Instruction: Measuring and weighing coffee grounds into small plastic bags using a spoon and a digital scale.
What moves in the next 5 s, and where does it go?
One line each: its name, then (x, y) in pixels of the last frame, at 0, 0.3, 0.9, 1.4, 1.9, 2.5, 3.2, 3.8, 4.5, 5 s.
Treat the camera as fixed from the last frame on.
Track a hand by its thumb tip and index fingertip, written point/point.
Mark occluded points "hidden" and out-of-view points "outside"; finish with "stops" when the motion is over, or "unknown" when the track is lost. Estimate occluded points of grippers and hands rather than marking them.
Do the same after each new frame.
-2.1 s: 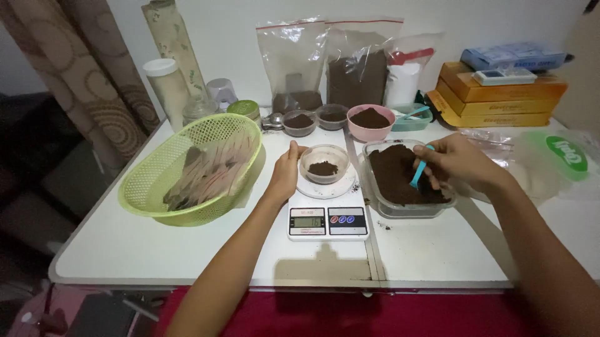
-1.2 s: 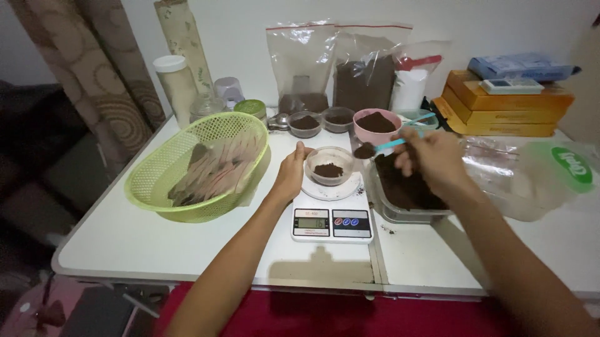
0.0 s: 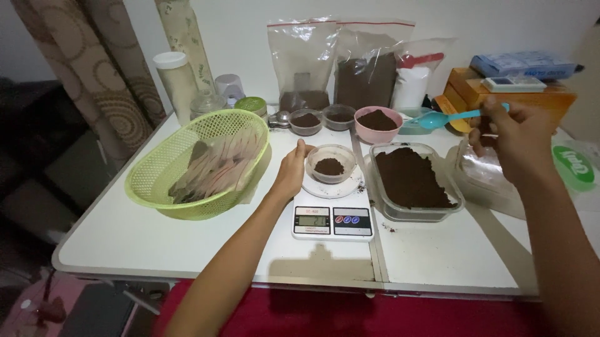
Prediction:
turquoise plastic spoon: (459, 116) (452, 121) (436, 166) (438, 152) (386, 142) (347, 166) (352, 160) stops
left hand: (299, 139)/(319, 152) (300, 139)/(317, 151) (295, 134)/(316, 143) (294, 134)/(315, 143) (298, 134)/(318, 141) (306, 135)/(323, 141) (310, 143)/(325, 141) (311, 147)/(327, 143) stops
right hand: (485, 97)/(474, 114) (475, 100)/(468, 122) (435, 153)/(439, 166) (441, 140)/(442, 149) (397, 132)/(393, 140) (348, 165)/(344, 168) (353, 161)/(349, 156) (349, 161)/(345, 155) (358, 171)/(349, 162) (367, 171)/(354, 164)

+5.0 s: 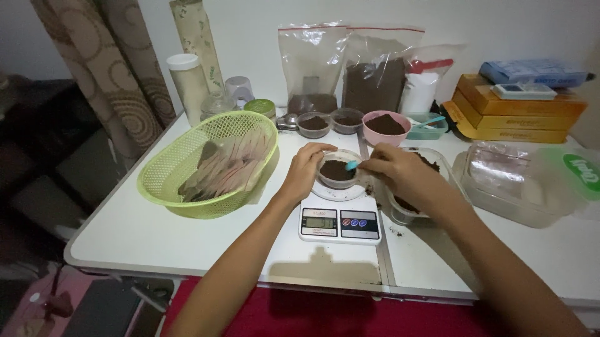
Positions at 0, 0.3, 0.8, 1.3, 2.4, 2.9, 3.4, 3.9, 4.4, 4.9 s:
turquoise plastic spoon: (356, 164) (357, 164) (425, 118) (495, 98) (447, 178) (472, 174) stops
small clear zip bag: hidden hidden hidden hidden hidden hidden hidden hidden (497, 168) (510, 168)
left hand: (319, 152)/(335, 148) (319, 150)/(334, 147) (296, 135)/(321, 142) (295, 135)/(319, 141) (302, 131)/(326, 133) (311, 126)/(334, 125) (312, 119)/(339, 115) stops
right hand: (376, 175)/(363, 168) (370, 168)/(366, 164) (442, 111)/(437, 112) (520, 76)/(513, 96) (453, 170)/(455, 180) (511, 163)/(519, 167) (517, 176)/(526, 178) (498, 177)/(512, 177) (500, 181)/(523, 173) (527, 165)/(544, 157)

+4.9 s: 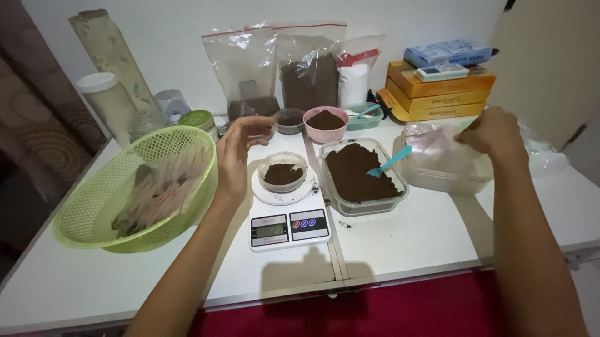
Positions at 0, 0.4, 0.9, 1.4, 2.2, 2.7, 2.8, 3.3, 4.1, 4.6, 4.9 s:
small clear zip bag: (441, 145) (425, 98) (324, 164) (308, 159) (315, 159) (314, 162) (313, 163) (313, 164) (313, 162) (317, 164) (320, 163)
left hand: (239, 127)/(268, 123) (272, 133)/(284, 127) (321, 146)/(317, 130) (309, 137)/(310, 135) (333, 163)/(320, 158) (329, 165)/(315, 158) (330, 168)/(314, 159) (329, 158)/(312, 155) (328, 157)/(311, 153) (333, 165)/(315, 157) (331, 166)/(313, 160)
right hand: (453, 141)/(466, 131) (445, 91)/(445, 101) (331, 148)/(329, 141) (326, 153)/(324, 145) (325, 153)/(322, 141) (325, 160)/(322, 149) (325, 156)/(322, 147) (324, 164)/(325, 148) (325, 158)/(327, 146) (321, 166)/(322, 149) (322, 170)/(320, 147)

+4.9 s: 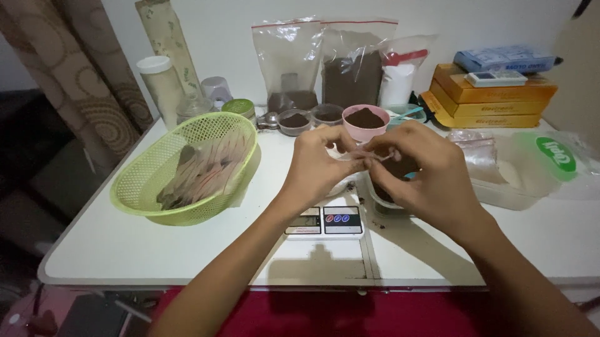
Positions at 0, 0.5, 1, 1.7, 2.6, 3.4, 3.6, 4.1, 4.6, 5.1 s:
small clear zip bag: (365, 158) (361, 163) (361, 167) (375, 174) (380, 214) (404, 278) (437, 285) (391, 281) (371, 298) (372, 238)
left hand: (375, 163)/(357, 155) (367, 165)/(357, 159) (364, 166)/(358, 159) (369, 150)/(388, 138) (368, 162)/(382, 174) (379, 232)/(393, 246) (384, 274)/(361, 270) (381, 271)/(332, 265) (369, 288)/(326, 277) (366, 244)/(341, 236)
right hand: (368, 165)/(369, 141) (369, 166)/(364, 153) (365, 168)/(366, 160) (390, 157)/(395, 153) (423, 195)/(400, 197) (451, 286)/(418, 296) (463, 282)/(460, 285) (432, 266)/(411, 291) (383, 297)/(389, 300) (381, 241)/(395, 249)

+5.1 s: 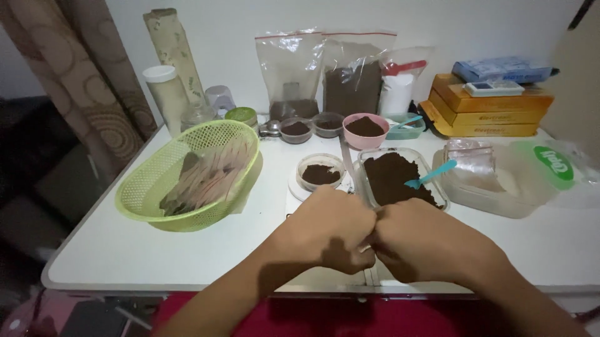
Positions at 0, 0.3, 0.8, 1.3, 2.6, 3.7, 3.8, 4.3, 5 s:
small clear zip bag: (372, 243) (373, 241) (370, 229) (366, 215) (362, 174) (374, 162) (372, 160) (339, 164) (355, 170)
left hand: (366, 249)/(342, 241) (368, 242)/(350, 231) (373, 224)/(360, 226) (385, 235)/(390, 197) (369, 189)/(366, 156) (333, 155)/(316, 157) (332, 154)/(319, 151) (359, 169)/(382, 138) (356, 165)/(358, 144)
right hand: (381, 246)/(395, 254) (387, 246)/(379, 243) (392, 228)/(389, 238) (384, 227)/(377, 232) (394, 190)/(378, 165) (405, 179)/(399, 150) (400, 181)/(398, 148) (358, 183)/(363, 159) (368, 171)/(367, 150)

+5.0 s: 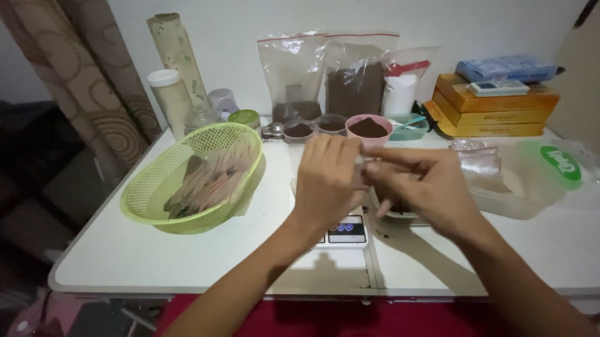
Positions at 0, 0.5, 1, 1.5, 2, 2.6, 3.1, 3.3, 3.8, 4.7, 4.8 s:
turquoise plastic spoon: (436, 175) (432, 176) (416, 162) (374, 146) (333, 159) (343, 139) (314, 147) (338, 135) (336, 161) (346, 141) (336, 146)
small clear zip bag: (356, 172) (310, 155) (289, 159) (290, 161) (294, 164) (297, 164) (301, 165) (301, 167) (302, 168) stops
left hand: (357, 166)/(359, 145) (322, 154)/(317, 133) (303, 152)/(296, 144) (305, 159)/(296, 150) (306, 162)/(300, 154) (310, 164)/(302, 154) (315, 167)/(304, 155) (315, 168)/(307, 159) (315, 169)/(310, 161) (319, 170)/(311, 160) (320, 171)/(310, 159)
right hand: (369, 173)/(368, 151) (436, 161)/(448, 157) (415, 158)/(417, 161) (383, 133)/(379, 145) (338, 147)/(343, 164) (359, 128)/(358, 138) (325, 153)/(325, 147) (351, 128)/(349, 129) (334, 152)/(345, 164) (363, 127)/(353, 138) (349, 133)/(341, 142)

